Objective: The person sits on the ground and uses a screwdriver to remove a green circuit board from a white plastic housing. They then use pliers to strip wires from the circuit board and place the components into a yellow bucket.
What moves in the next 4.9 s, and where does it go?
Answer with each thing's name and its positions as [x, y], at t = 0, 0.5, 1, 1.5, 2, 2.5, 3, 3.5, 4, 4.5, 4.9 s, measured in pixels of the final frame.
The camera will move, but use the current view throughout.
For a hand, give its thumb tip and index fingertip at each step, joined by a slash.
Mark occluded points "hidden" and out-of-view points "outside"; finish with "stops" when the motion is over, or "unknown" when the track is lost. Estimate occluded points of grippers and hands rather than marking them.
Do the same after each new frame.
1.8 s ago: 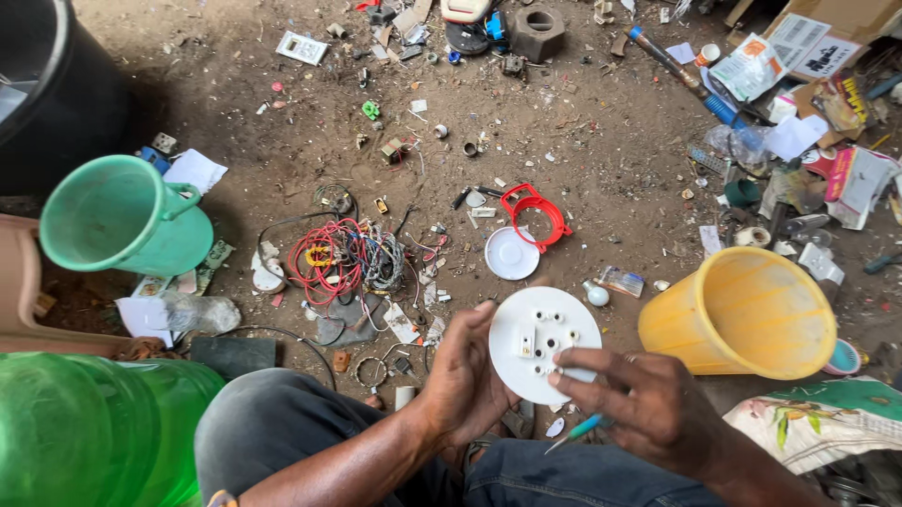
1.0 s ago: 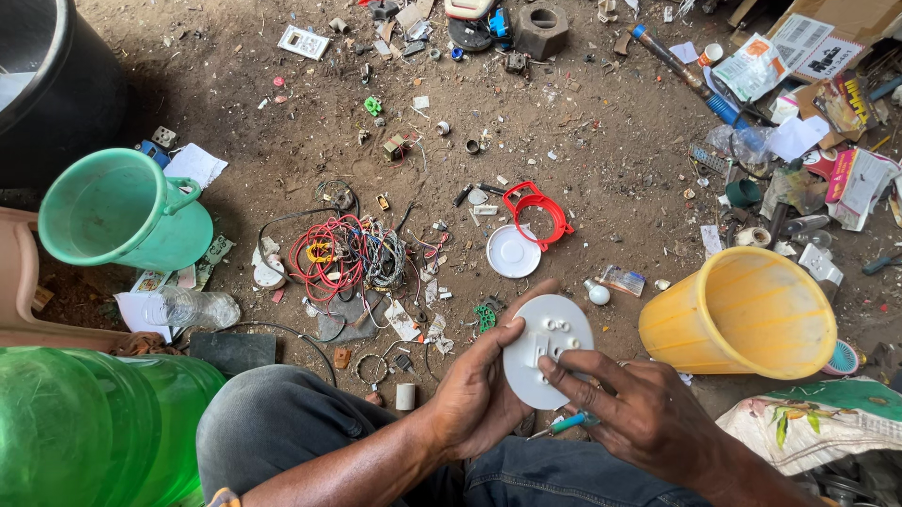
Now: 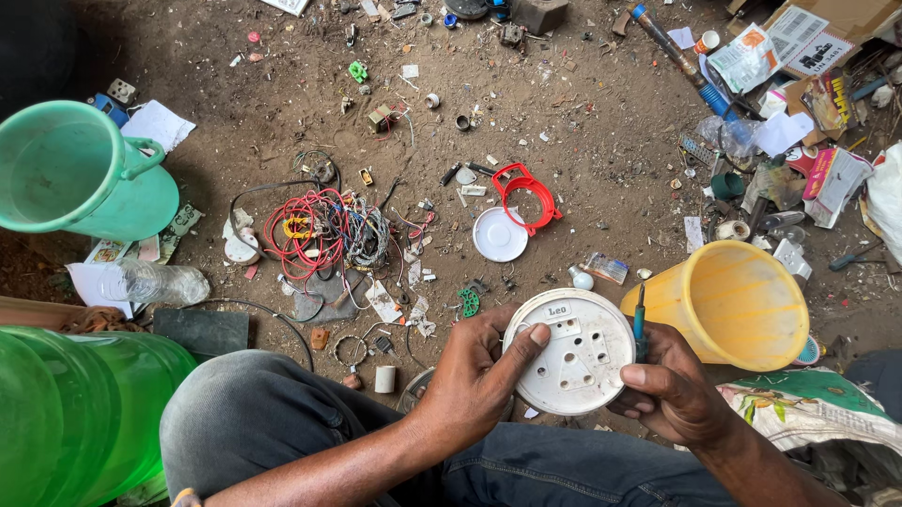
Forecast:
round white plastic socket plate: [568, 351] [556, 340] [540, 289] [441, 200] [559, 184] stops
teal-handled screwdriver: [640, 321] [629, 367] [651, 310] [779, 281] [810, 296] [808, 298] [792, 276] [695, 269] [732, 292] [768, 315] [782, 317]
small green circuit board: [469, 300] [469, 300] [469, 300] [469, 300] [469, 300] [469, 300] [486, 310] [584, 251] [646, 290] [677, 302] [662, 289]
left hand: [543, 331]/[556, 333] [530, 321]/[541, 305] [518, 305]/[507, 265] [437, 193]/[432, 185] [491, 203]/[488, 195] [494, 275]/[494, 267] [486, 295]/[481, 286] [593, 253]/[584, 240] [674, 284]/[681, 270] [713, 305]/[717, 288] [725, 313]/[723, 282]
right hand: [633, 374]/[594, 346] [594, 403]/[585, 325] [621, 315]/[615, 278] [734, 273]/[730, 247] [763, 285]/[761, 267] [768, 285]/[761, 261] [746, 273]/[745, 254] [664, 279]/[673, 243] [699, 304]/[714, 293] [733, 323]/[753, 317] [746, 317]/[760, 287]

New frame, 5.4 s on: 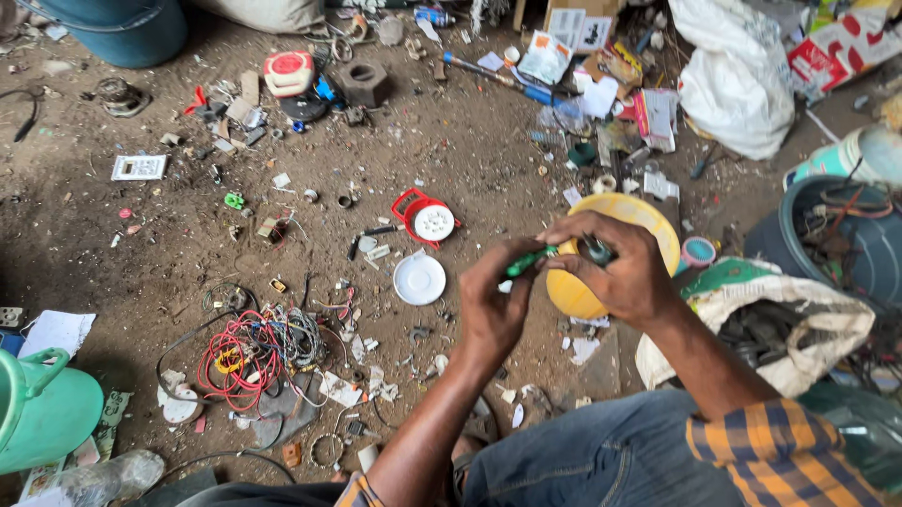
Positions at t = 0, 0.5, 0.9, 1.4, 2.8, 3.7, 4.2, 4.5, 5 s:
teal-handled screwdriver: [595, 249] [605, 272] [593, 282] [578, 267] hidden [605, 381] stops
small green circuit board: [528, 262] [531, 294] [532, 292] [516, 277] [529, 292] [566, 308] [564, 309] [564, 311] [575, 320]
red-handled pliers: [538, 404] [538, 404] [538, 404] hidden [592, 379] [643, 325] [644, 329] [647, 332] [658, 339]
left hand: [532, 267]/[534, 248] [531, 283]/[542, 261] [524, 281]/[531, 254] [512, 279]/[515, 243] [535, 294]/[531, 280] [566, 312]/[571, 299] [568, 316]/[571, 302] [571, 318]/[573, 302] [579, 328]/[584, 311]
right hand: [552, 264]/[556, 240] [555, 273]/[564, 258] [552, 266]/[552, 257] [541, 256]/[547, 247] [575, 404]/[579, 390] [679, 369]/[672, 334] [685, 375]/[676, 339] [691, 375]/[679, 338] [698, 385]/[683, 344]

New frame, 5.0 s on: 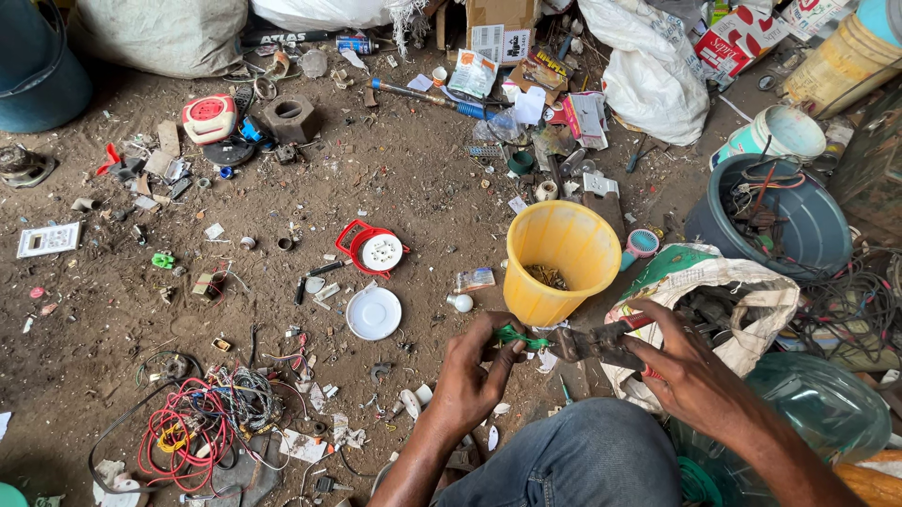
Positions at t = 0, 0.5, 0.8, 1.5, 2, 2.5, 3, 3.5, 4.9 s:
small green circuit board: [517, 337] [519, 347] [521, 350] [509, 352] [486, 339] [495, 347] [499, 353] [496, 347] [457, 351]
red-handled pliers: [598, 342] [600, 361] [598, 366] [595, 359] [556, 381] [522, 399] stops
left hand: [519, 345]/[521, 328] [523, 355]/[527, 335] [524, 359]/[527, 337] [534, 362]/[531, 346] [511, 347]/[512, 339] [513, 365]/[516, 356] [518, 371]/[521, 370] [519, 363]/[520, 360] [461, 344]/[459, 348]
right hand: [645, 380]/[624, 342] [643, 385]/[634, 344] [654, 385]/[627, 344] [645, 387]/[630, 348] [550, 394]/[547, 367] [543, 360]/[535, 341] [533, 367]/[524, 360] [528, 362]/[518, 357] [542, 422]/[542, 406]

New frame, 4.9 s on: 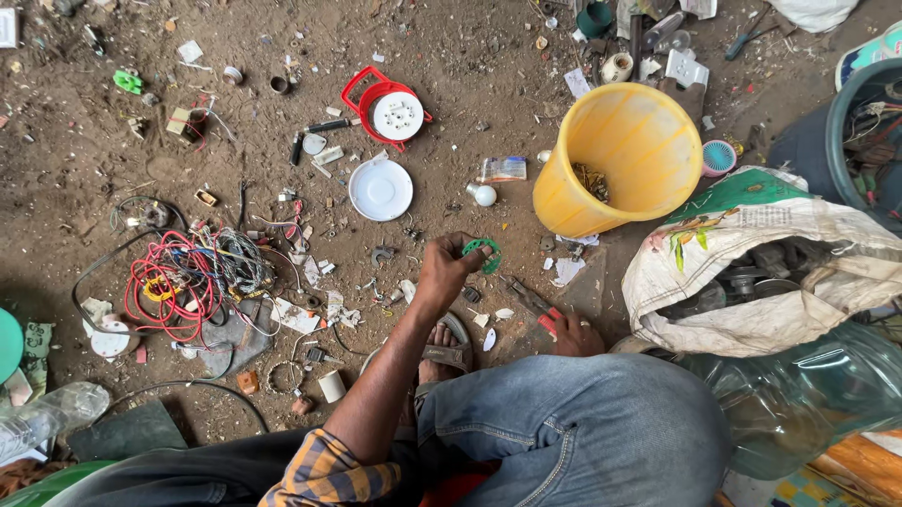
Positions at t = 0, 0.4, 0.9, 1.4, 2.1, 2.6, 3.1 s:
small green circuit board: [482, 255] [485, 223] [473, 145] [494, 152] [464, 123] [454, 130] [462, 139]
red-handled pliers: [536, 304] [609, 250] [598, 172] [580, 186] [570, 199] [558, 218] [554, 214]
left hand: [488, 249]/[485, 252] [488, 217]/[495, 205] [468, 143]/[485, 135] [492, 146]/[501, 145] [464, 150]/[463, 135] [456, 160]/[452, 135] [465, 170]/[457, 140]
right hand: [553, 333]/[555, 319] [597, 283]/[599, 280] [587, 248]/[565, 232] [563, 244]/[558, 234] [590, 250]/[550, 222] [577, 255]/[546, 227] [575, 252]/[545, 232]

